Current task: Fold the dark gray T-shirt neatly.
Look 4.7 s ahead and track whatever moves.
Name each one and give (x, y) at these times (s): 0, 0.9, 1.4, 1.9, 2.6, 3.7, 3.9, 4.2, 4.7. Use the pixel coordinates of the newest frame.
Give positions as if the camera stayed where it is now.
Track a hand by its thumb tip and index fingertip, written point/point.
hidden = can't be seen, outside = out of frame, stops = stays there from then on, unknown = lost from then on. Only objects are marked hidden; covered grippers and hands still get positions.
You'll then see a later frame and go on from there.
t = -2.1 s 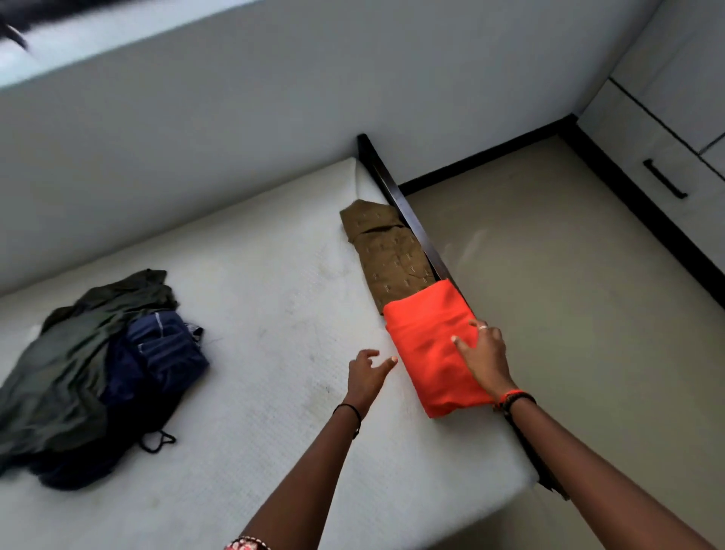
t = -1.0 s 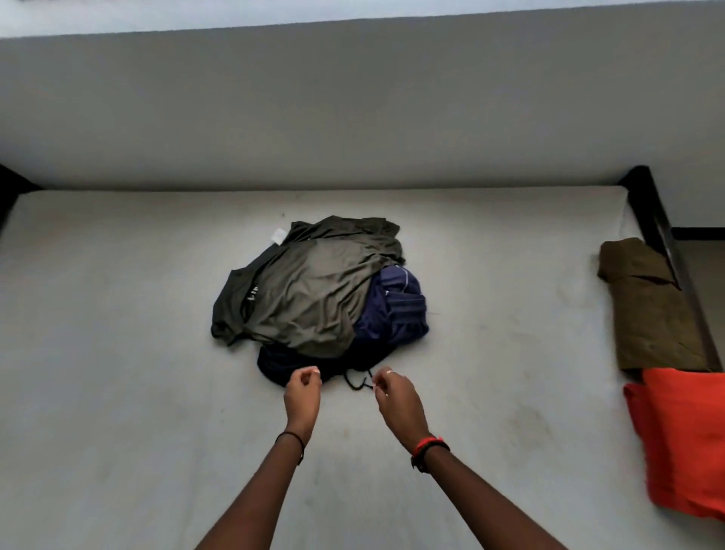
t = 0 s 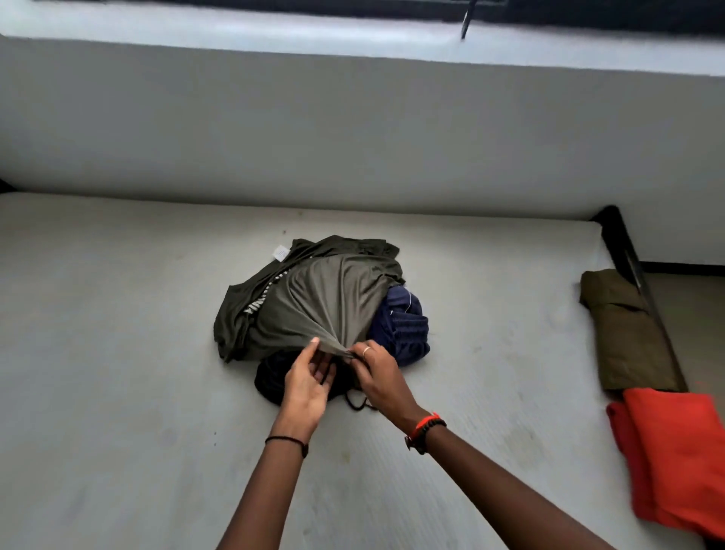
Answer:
dark gray T-shirt: (315, 297) (589, 338) outside outside outside outside outside outside outside
left hand: (319, 343)/(325, 344) (539, 136)/(561, 135) unknown
right hand: (351, 359)/(344, 357) outside unknown

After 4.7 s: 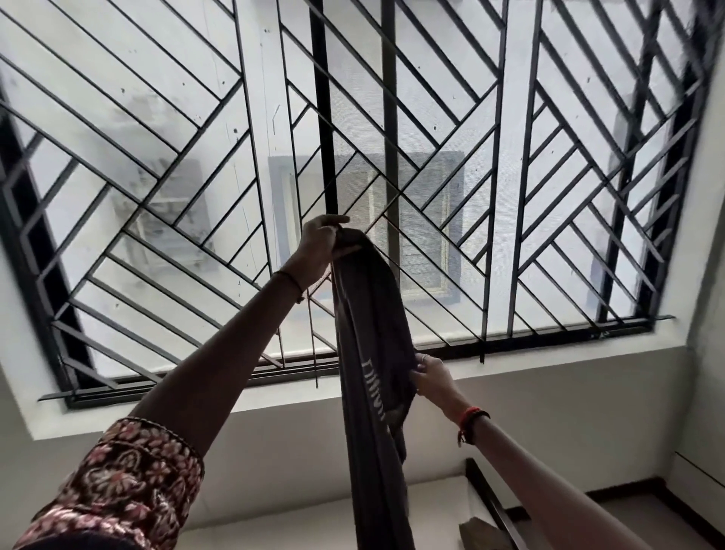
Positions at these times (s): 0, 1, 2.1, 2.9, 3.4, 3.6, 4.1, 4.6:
dark gray T-shirt: (376, 386) (395, 419) (395, 442) (439, 461) (418, 447) (416, 430) (410, 420) (416, 434)
left hand: (333, 238)/(351, 225) (305, 302)/(311, 288) (301, 328)/(303, 326) (443, 341)/(432, 346) (436, 326)/(441, 324) (413, 302)/(420, 299) (358, 283)/(362, 283) (352, 291)/(355, 289)
right hand: (401, 373)/(399, 367) (467, 313)/(476, 322) (450, 332)/(449, 321) (440, 331)/(439, 328) (452, 376)/(448, 388) (448, 409)/(450, 426) (476, 362)/(469, 356) (483, 376)/(461, 352)

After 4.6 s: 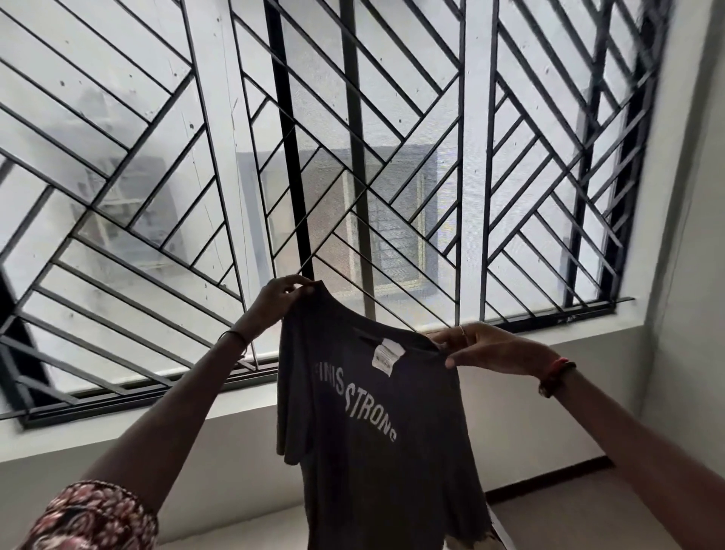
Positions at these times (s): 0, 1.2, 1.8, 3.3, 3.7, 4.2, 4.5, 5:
dark gray T-shirt: (379, 431) (381, 435) (380, 450) (428, 429) (419, 443) (402, 439) (403, 440) (391, 445)
left hand: (312, 289)/(315, 287) (306, 289)/(316, 285) (321, 309)/(324, 305) (331, 279)/(338, 291) (349, 302)/(353, 317) (365, 300)/(369, 307) (386, 316)/(381, 318) (381, 309)/(367, 295)
right hand: (443, 369)/(423, 346) (444, 362)/(443, 355) (431, 388)/(416, 373) (493, 300)/(480, 296) (454, 315)/(462, 317) (414, 313)/(420, 306) (391, 314)/(393, 309) (390, 312)/(385, 301)

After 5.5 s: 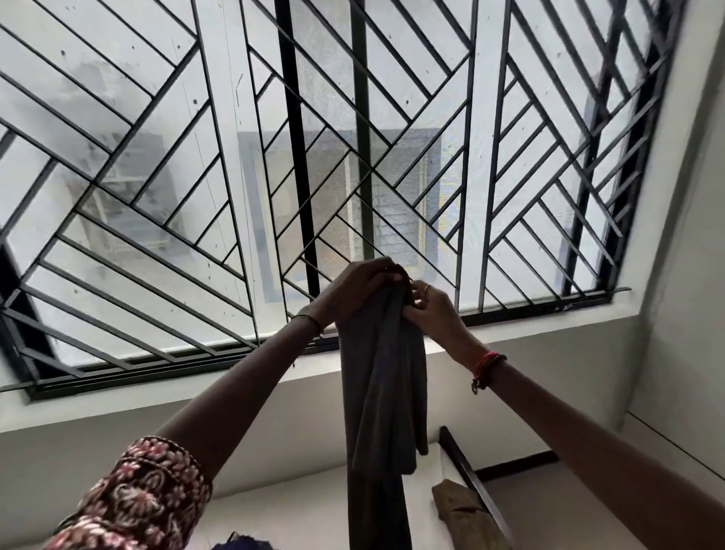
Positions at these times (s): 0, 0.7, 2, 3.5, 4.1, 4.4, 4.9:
dark gray T-shirt: (382, 408) (379, 366) (364, 361) (363, 360) (376, 384) (386, 403) (375, 413)
left hand: (397, 276)/(399, 278) (371, 228)/(376, 226) (362, 212)/(360, 216) (286, 248)/(289, 247) (324, 266)/(325, 258) (336, 304)/(340, 309) (329, 312)/(331, 319)
right hand: (399, 309)/(396, 296) (429, 345)/(418, 341) (375, 398)/(382, 394) (479, 291)/(475, 282) (484, 321)/(474, 316) (482, 353)/(473, 345) (485, 360)/(474, 355)

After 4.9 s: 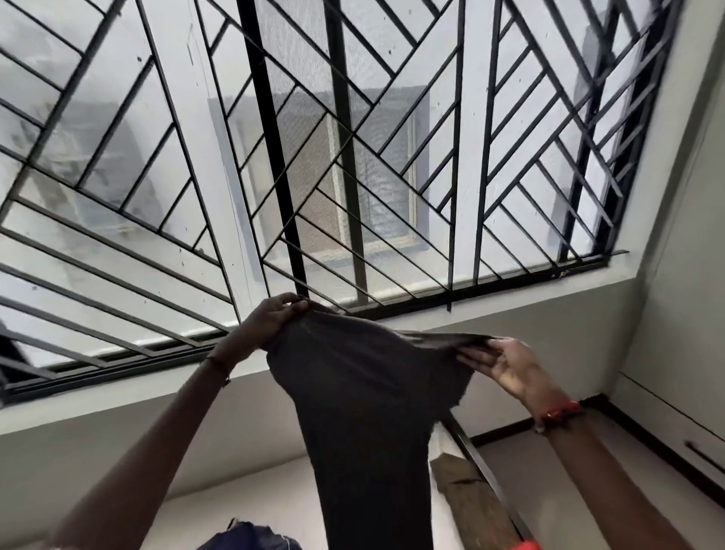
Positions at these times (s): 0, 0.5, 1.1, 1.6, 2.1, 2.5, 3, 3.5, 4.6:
dark gray T-shirt: (366, 414) (353, 358) (364, 484) outside outside outside outside outside outside
left hand: (308, 304)/(312, 310) (289, 288)/(296, 287) (290, 521)/(301, 510) outside outside outside outside outside outside
right hand: (486, 347)/(474, 343) (444, 324)/(431, 316) (463, 489)/(456, 482) outside outside outside outside outside outside

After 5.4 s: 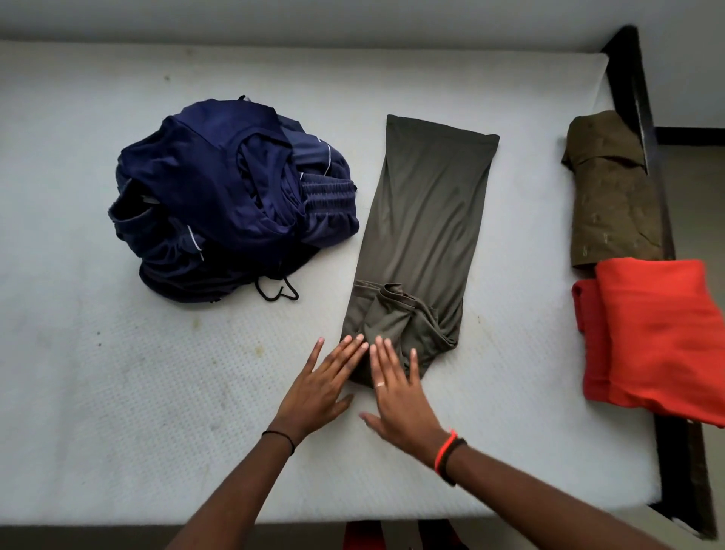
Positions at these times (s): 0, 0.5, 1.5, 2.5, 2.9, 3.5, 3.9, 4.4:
dark gray T-shirt: (419, 249) (419, 249) (415, 297) (413, 286) (410, 357) (412, 335) stops
left hand: (352, 396)/(361, 344) (361, 381)/(368, 347) (389, 328)/(375, 321) (362, 374)/(374, 338) (366, 429)/(365, 425) (385, 295)/(382, 293) (363, 294)/(343, 286) (386, 302)/(378, 300)
right hand: (361, 414)/(375, 348) (380, 401)/(385, 354) (416, 331)/(413, 333) (435, 382)/(423, 353) (433, 457)/(416, 420) (451, 306)/(449, 298) (438, 300)/(453, 282) (436, 304)/(447, 301)

